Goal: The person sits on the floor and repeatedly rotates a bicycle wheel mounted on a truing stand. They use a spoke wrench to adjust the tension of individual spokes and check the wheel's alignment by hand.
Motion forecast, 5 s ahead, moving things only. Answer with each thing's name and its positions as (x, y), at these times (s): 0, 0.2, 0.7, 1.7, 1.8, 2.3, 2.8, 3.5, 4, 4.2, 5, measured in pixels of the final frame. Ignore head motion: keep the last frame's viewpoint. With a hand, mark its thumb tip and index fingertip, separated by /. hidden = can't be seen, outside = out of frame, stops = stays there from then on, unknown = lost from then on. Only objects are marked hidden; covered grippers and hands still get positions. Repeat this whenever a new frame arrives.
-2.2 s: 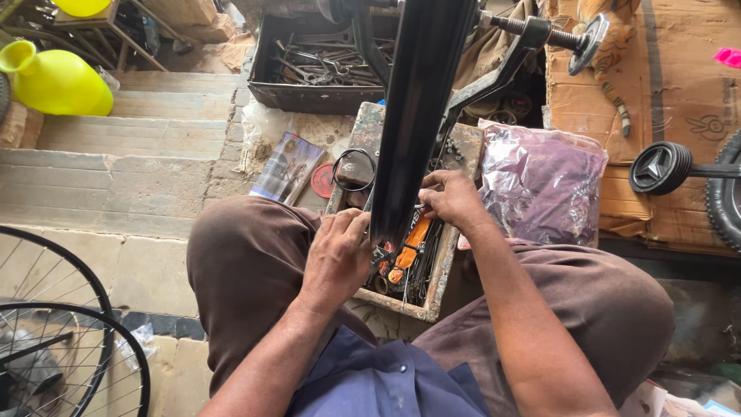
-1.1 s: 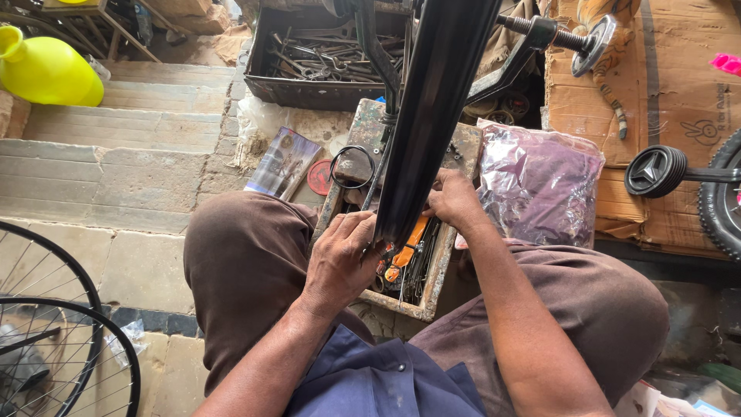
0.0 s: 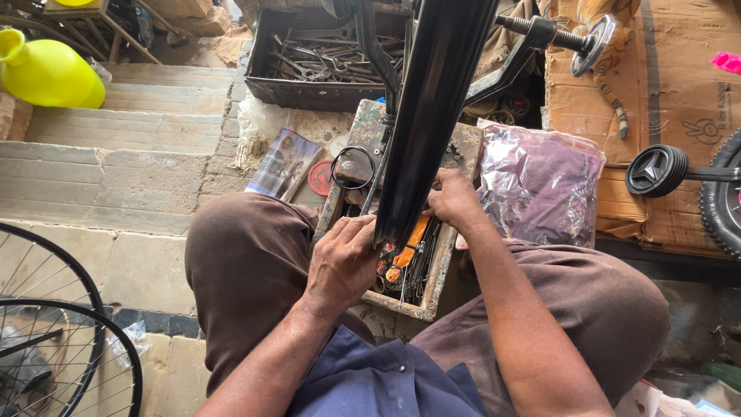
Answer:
black spoked bicycle wheel: (426, 104) (422, 102) (393, 102) (348, 107) (346, 103) (329, 101) (306, 94) (312, 90) (296, 87) (306, 98) (286, 92)
round silver spoke wrench: hidden hidden (407, 197) hidden hidden (359, 225) (343, 211) (349, 223) (337, 229) (331, 209) (352, 204)
left hand: (382, 241)/(387, 220) (383, 240)/(388, 218) (369, 215)/(356, 200) (398, 216)/(376, 191) (399, 214)/(373, 199) (364, 228)/(385, 221) (344, 212)/(355, 204) (342, 199)/(387, 186) (305, 204)/(355, 188) (312, 204)/(378, 157) (358, 194)/(363, 185)
right hand: (422, 194)/(421, 189) (419, 192)/(419, 189) (410, 192)/(409, 187) (405, 161)/(416, 148) (389, 163)/(412, 136) (378, 172)/(391, 154) (376, 160)/(398, 134) (377, 165)/(391, 152) (373, 170)/(388, 150) (377, 179)/(385, 168) (373, 172)/(385, 153)

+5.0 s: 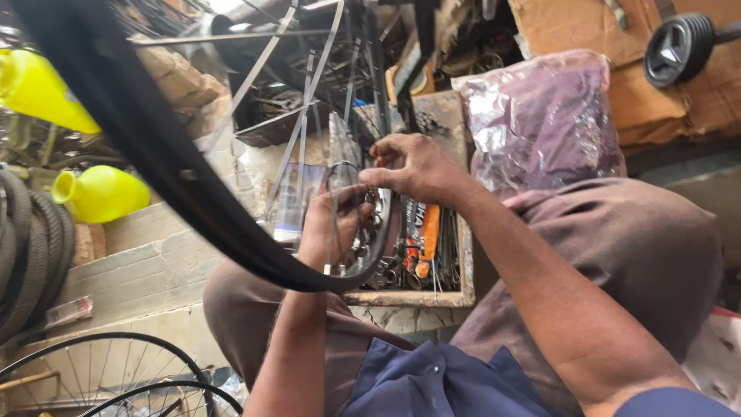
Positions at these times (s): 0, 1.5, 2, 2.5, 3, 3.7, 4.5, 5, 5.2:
black spoked bicycle wheel: (261, 139) (356, 104) (393, 64) (378, 100) (377, 100) (380, 104) (347, 127) (329, 137) (319, 138)
round silver spoke wrench: (365, 213) hidden hidden hidden hidden hidden hidden hidden (439, 188)
left hand: (367, 203)/(369, 191) (286, 134)/(308, 110) (406, 246)/(391, 222) (386, 242)/(383, 235) (384, 240)/(379, 224) (400, 245)/(385, 225) (389, 275)/(336, 229) (387, 214)/(296, 155) (379, 216)/(284, 161)
right hand: (365, 179)/(376, 153) (427, 208)/(412, 190) (460, 162)/(460, 164) (428, 177)/(435, 181) (430, 178)/(436, 181) (430, 179)/(437, 181) (431, 179)/(436, 181) (430, 188)/(433, 180) (427, 179)/(430, 174)

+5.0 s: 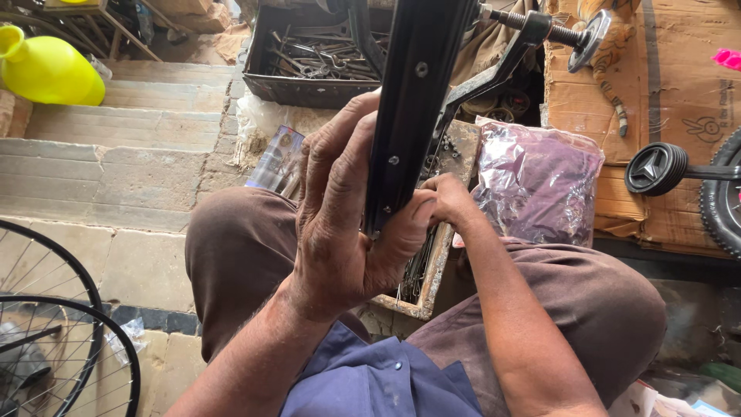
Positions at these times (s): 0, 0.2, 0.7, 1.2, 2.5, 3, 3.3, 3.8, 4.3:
black spoked bicycle wheel: (415, 110) (403, 108) (382, 108) (373, 112) (386, 109) (401, 113) (393, 95) (411, 84) (392, 101)
round silver spoke wrench: hidden (419, 206) hidden hidden (368, 205) (372, 198) (370, 215) (363, 191) (380, 189)
left hand: (429, 201)/(379, 112) (418, 201)/(366, 113) (401, 161)/(342, 71) (397, 160)/(342, 74) (394, 77)/(351, 10) (411, 43)/(375, 38) outside/(390, 14) (420, 7)/outside outside
right hand: (411, 203)/(415, 197) (412, 194)/(415, 191) (377, 186)/(372, 178) (387, 179)/(380, 185) (352, 201)/(379, 203) (362, 199)/(358, 183) (371, 223)/(355, 207) (373, 192)/(369, 175) (378, 193)/(376, 183)

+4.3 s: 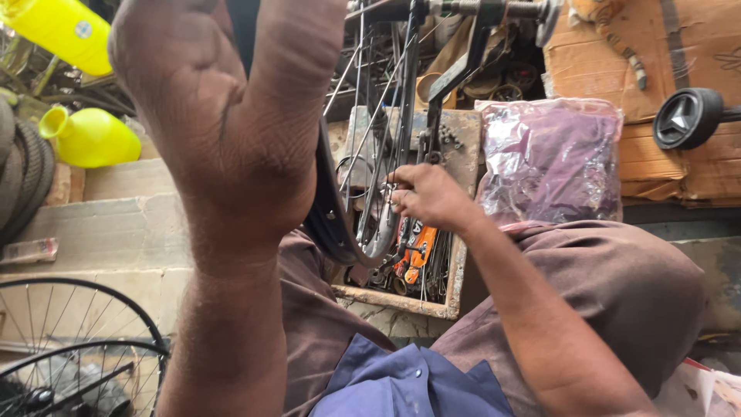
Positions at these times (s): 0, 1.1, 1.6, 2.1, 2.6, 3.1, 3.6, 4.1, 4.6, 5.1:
black spoked bicycle wheel: (342, 122) (333, 125) (338, 129) (338, 132) (337, 136) (341, 144) (325, 133) (325, 140) (318, 138) (330, 132)
round silver spoke wrench: (393, 192) hidden (381, 201) (383, 200) (384, 201) (387, 197) (417, 192) (384, 212) (373, 210) (422, 130)
left hand: (276, 0)/outside outside outside (155, 12)/outside (156, 27)/outside (178, 35)/outside (321, 162)/(278, 82) (365, 229)/(309, 157) (363, 238)/(311, 171) (375, 211)/(330, 137)
right hand: (391, 197)/(388, 187) (380, 185)/(398, 194) (369, 202)/(378, 194) (376, 201)/(380, 193) (379, 208)/(380, 180) (367, 211)/(403, 204) (415, 194)/(400, 181) (383, 224)/(372, 200) (357, 213)/(395, 210) (418, 139)/(422, 151)

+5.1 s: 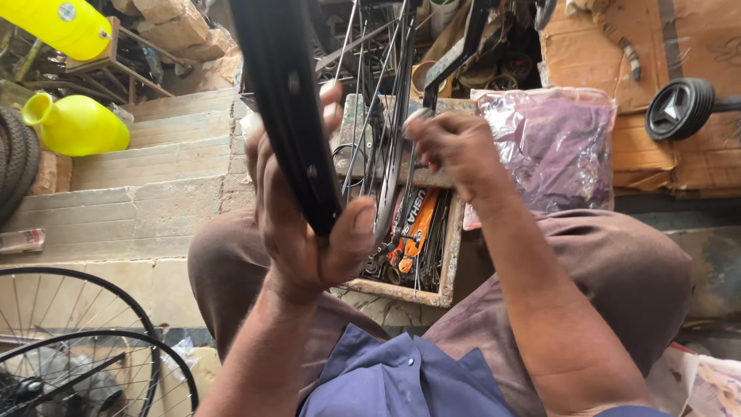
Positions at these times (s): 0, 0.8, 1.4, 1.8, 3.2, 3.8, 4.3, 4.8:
black spoked bicycle wheel: (324, 116) (393, 103) (415, 105) (426, 105) (395, 117) (346, 115) (316, 120) (322, 125)
round silver spoke wrench: (417, 119) hidden hidden hidden hidden hidden (379, 188) (379, 193)
left hand: (370, 196)/(325, 121) (368, 228)/(351, 198) (381, 223)/(367, 199) (385, 221)/(375, 199) (386, 242)/(375, 226) (357, 149)/(361, 141) (370, 157)/(374, 140) (366, 159)/(376, 153)
right hand: (413, 128)/(417, 140) (446, 132)/(451, 139) (428, 185)/(435, 191) (429, 183)/(434, 183) (426, 185)/(428, 190) (408, 180)/(412, 179) (384, 196)/(377, 179) (379, 182)/(380, 184)

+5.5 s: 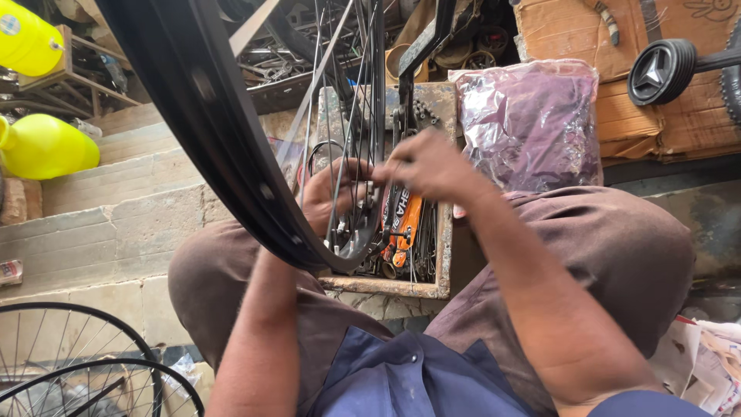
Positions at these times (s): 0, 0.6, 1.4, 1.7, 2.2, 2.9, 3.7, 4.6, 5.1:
black spoked bicycle wheel: (278, 127) (256, 125) (228, 111) (229, 118) (237, 123) (224, 116) (223, 125) (231, 118) (268, 114)
round silver spoke wrench: (366, 195) (346, 226) (342, 205) (346, 206) (324, 238) (348, 202) (356, 204) (341, 215) (355, 199)
left hand: (364, 191)/(372, 174) (338, 222)/(358, 202) (343, 204)/(350, 186) (364, 212)/(359, 198) (300, 227)/(353, 170) (347, 202)/(350, 189) (361, 196)/(356, 198) (342, 230)/(353, 198) (326, 182)/(300, 158)
right hand: (379, 167)/(390, 169) (355, 162)/(378, 122) (343, 166)/(365, 106) (342, 168)/(364, 107) (380, 126)/(363, 137) (343, 164)/(354, 115) (345, 165)/(354, 125) (343, 150)/(350, 116) (370, 172)/(378, 176)

